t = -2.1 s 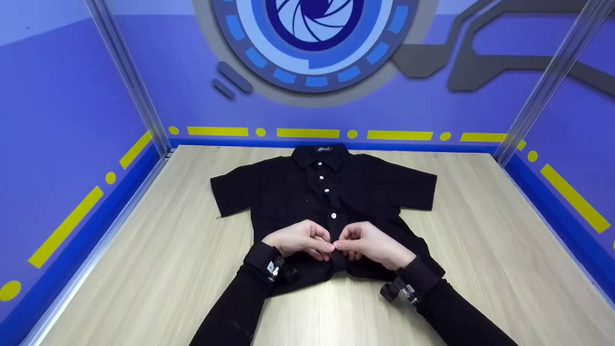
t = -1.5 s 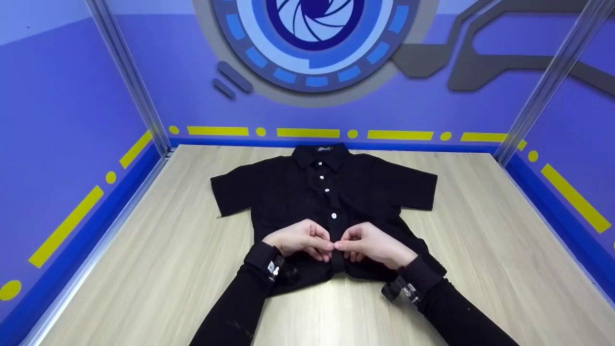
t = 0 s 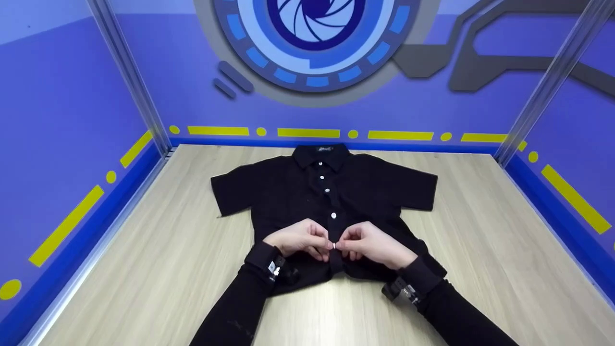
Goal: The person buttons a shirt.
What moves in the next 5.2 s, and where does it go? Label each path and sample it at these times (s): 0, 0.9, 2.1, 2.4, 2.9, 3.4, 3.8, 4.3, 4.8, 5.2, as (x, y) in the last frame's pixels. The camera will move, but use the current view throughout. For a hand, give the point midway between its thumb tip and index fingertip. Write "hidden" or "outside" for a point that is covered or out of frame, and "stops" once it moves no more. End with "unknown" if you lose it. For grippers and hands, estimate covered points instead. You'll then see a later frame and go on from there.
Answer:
left hand: (334, 252) (333, 252) (334, 252) (336, 252) (336, 253) (337, 254) (339, 259) (338, 267) (325, 275) (301, 242)
right hand: (341, 250) (340, 249) (341, 250) (342, 250) (341, 251) (342, 252) (346, 252) (373, 235) (380, 250) (376, 242)

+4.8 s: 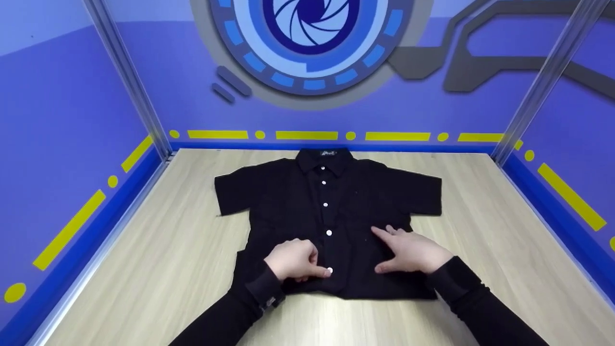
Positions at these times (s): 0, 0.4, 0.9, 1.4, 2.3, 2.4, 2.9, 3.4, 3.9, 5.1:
left hand: (324, 275) (299, 243) (293, 246) (274, 228) (329, 225) (329, 226) unknown
right hand: (378, 250) (374, 242) (380, 247) (345, 262) (324, 264) (324, 268) (322, 303) (357, 258) (390, 257) (383, 231)

